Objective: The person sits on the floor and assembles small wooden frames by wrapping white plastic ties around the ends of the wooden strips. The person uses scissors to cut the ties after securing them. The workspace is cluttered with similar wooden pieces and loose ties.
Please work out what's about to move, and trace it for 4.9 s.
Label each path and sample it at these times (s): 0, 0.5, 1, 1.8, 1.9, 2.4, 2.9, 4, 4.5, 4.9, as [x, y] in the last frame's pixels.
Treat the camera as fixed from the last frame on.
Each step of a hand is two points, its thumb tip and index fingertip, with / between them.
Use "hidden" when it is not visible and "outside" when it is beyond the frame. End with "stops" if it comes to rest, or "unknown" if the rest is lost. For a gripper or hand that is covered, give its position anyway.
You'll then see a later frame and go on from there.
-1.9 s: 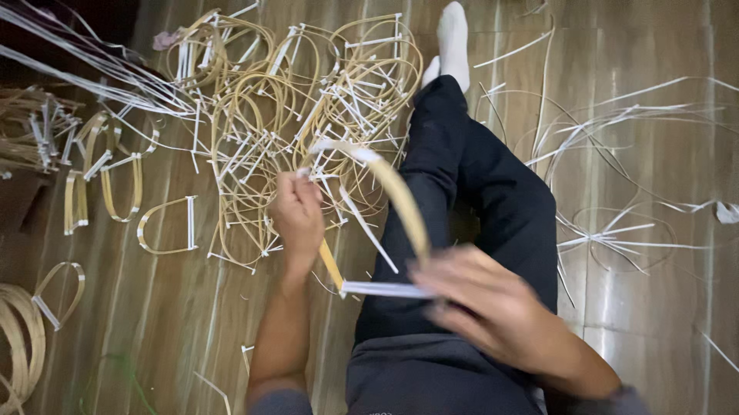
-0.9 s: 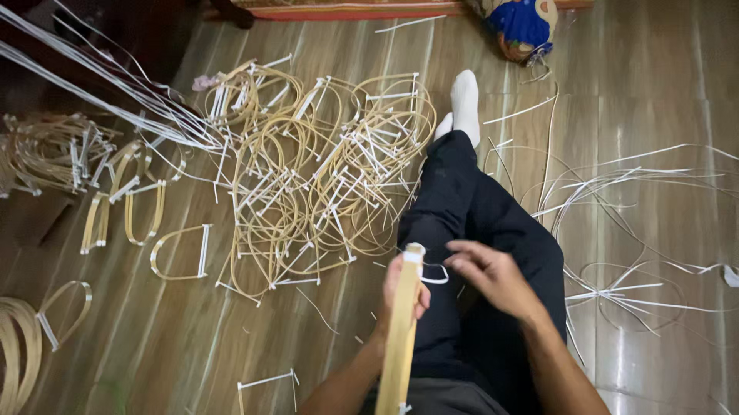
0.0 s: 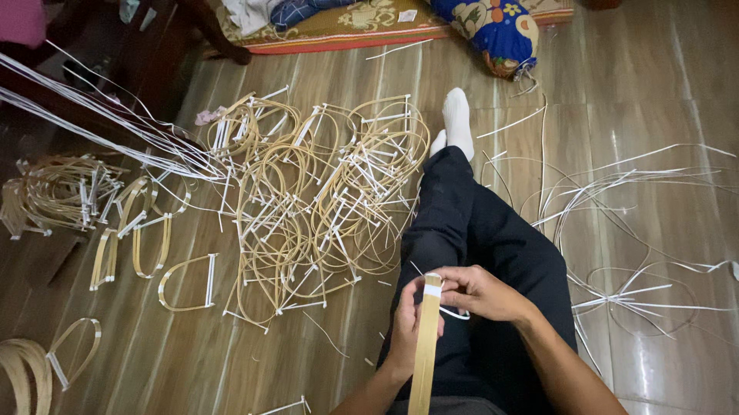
bound D-shaped wooden frame: [428, 329] [432, 326] [433, 330] [391, 370] [389, 363] [393, 362] [390, 367] [380, 364] [376, 364] [373, 363]
white plastic tie: [454, 312] [453, 312] [459, 314] [451, 332] [449, 327] [454, 335] [336, 344] [430, 324] stops
left hand: [430, 299]/[432, 278] [442, 307]/[438, 281] [444, 312]/[440, 287] [428, 325]/[439, 333] [425, 322]/[429, 314] [436, 349]/[442, 339] [276, 349]/[281, 356] [435, 340]/[435, 328] [436, 331]/[432, 325] [437, 330]/[433, 317]
right hand: [439, 300]/[421, 279] [442, 301]/[423, 287] [445, 303]/[426, 291] [434, 322]/[414, 303] [434, 319]/[415, 300] [436, 325]/[414, 304] stops

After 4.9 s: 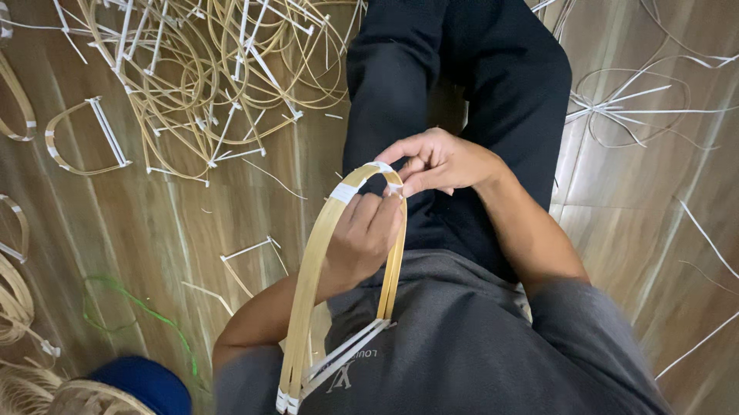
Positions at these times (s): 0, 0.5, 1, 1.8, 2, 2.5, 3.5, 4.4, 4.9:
bound D-shaped wooden frame: [323, 248] [320, 247] [326, 243] [351, 221] [346, 236] [358, 248] [318, 242] [278, 227] [131, 217]
white plastic tie: [393, 190] [393, 187] [395, 186] [338, 143] [404, 204] [328, 204] [298, 199] hidden hidden
left hand: [400, 204]/[393, 190] [399, 208]/[395, 194] [403, 200]/[401, 191] [324, 144]/[311, 131] [384, 176]/[379, 167] [375, 183]/[364, 170] [338, 187]/[338, 181] [373, 214]/[384, 212] [59, 209]/[101, 189]
right hand: [402, 188]/[376, 165] [402, 190]/[376, 164] [403, 187]/[377, 162] [405, 183]/[385, 155] [397, 188]/[381, 153] [393, 189]/[366, 152] [370, 196]/[352, 158] [363, 193]/[341, 163] [601, 147]/[597, 135]

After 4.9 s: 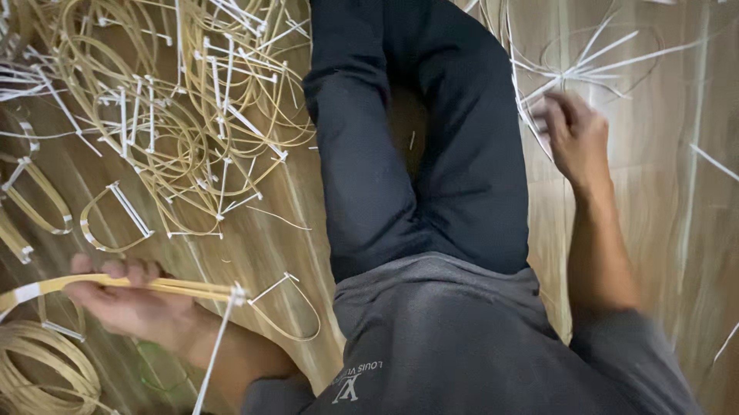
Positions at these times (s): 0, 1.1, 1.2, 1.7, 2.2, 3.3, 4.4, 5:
bound D-shaped wooden frame: [127, 284] [213, 162] [217, 164] [225, 167] [228, 172] [257, 181] hidden hidden
white plastic tie: hidden [231, 152] [236, 157] [310, 221] [310, 207] [325, 255] [366, 232] [457, 149]
black scissors: hidden [583, 133] [582, 120] [352, 259] [313, 242] [316, 196] [374, 148] [555, 69]
left hand: [64, 292]/[96, 266] [235, 199]/[221, 178] [243, 201]/[229, 179] [265, 186]/[259, 189] [277, 189]/[258, 186] [294, 212]/[285, 210] [332, 214]/[327, 195] [339, 222]/[341, 221]
right hand: [547, 107]/[542, 96] [551, 148]/[561, 155] [547, 134]/[559, 146] [338, 280]/[339, 268] [307, 270]/[320, 277] [300, 223]/[299, 206] [351, 185]/[359, 170] [509, 89]/[534, 80]

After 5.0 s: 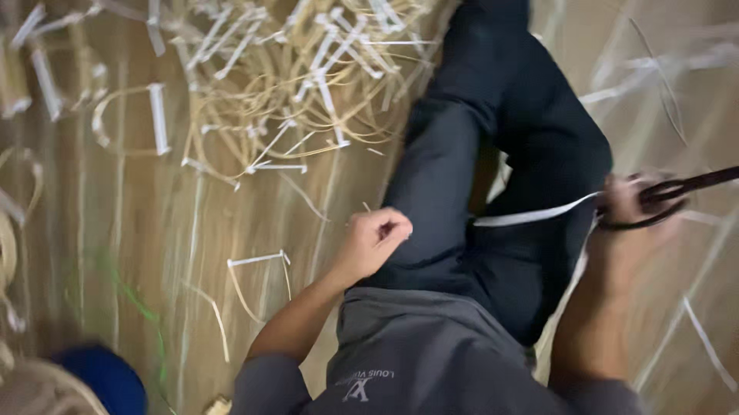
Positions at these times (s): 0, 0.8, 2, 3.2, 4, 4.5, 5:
black scissors: [670, 190] [592, 242] hidden hidden hidden hidden hidden
pair of D-shaped wooden frames: hidden hidden hidden [335, 153] [356, 167] [348, 165] [355, 163]
single D-shaped wooden frame: hidden hidden hidden [355, 149] [379, 177] [388, 129] [393, 129]
left hand: [410, 230]/[410, 230] outside [389, 153]/[400, 134] [344, 172]/[343, 149] [366, 205]/[364, 194] [360, 200]/[356, 173] [361, 199]/[360, 180]
right hand: [618, 187]/[642, 190] [573, 229]/[573, 236] [574, 217]/[574, 228] [608, 174]/[616, 159] [378, 180]/[375, 155] [383, 188]/[386, 158] [385, 179]/[385, 156]

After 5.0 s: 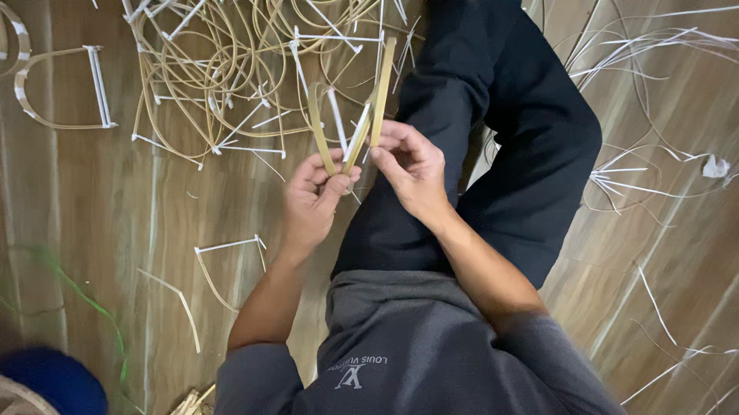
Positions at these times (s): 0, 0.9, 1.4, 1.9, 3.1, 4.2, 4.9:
pair of D-shaped wooden frames: [337, 133] [316, 129] [316, 131] [330, 137] [342, 142] [331, 150] [317, 182]
single D-shaped wooden frame: [381, 95] [385, 95] [399, 59] [400, 77] stops
left hand: [343, 175]/[341, 153] [314, 176]/[315, 146] [318, 189]/[318, 162] [364, 184]/[360, 169] [348, 174]/[351, 168] [319, 193]/[330, 192] [297, 194]/[303, 201]
right hand: [373, 154]/[373, 126] [389, 136]/[388, 104] [388, 111]/[413, 59] [359, 183]/[348, 156] [350, 165]/[345, 142] [345, 170]/[340, 148] [343, 170]/[319, 152]

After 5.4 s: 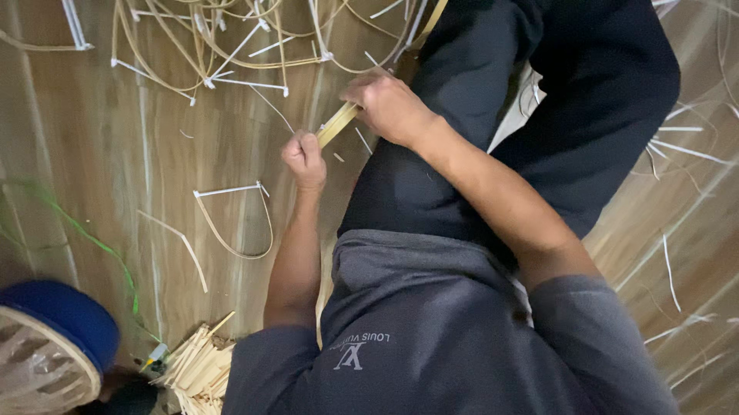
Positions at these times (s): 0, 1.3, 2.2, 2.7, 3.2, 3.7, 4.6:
pair of D-shaped wooden frames: [337, 122] [339, 134] [336, 139] [336, 124] [331, 107] [335, 108] [260, 80]
left hand: [308, 132]/[312, 148] [320, 145]/[326, 152] [316, 145]/[311, 155] [318, 129]/[322, 140] [316, 113]/[319, 128] [321, 111]/[322, 128] [157, 80]/[177, 99]
right hand: [357, 114]/[343, 98] [356, 132]/[339, 126] [357, 134]/[335, 129] [357, 124]/[345, 115] [351, 111]/[336, 99] [354, 111]/[337, 96] unknown

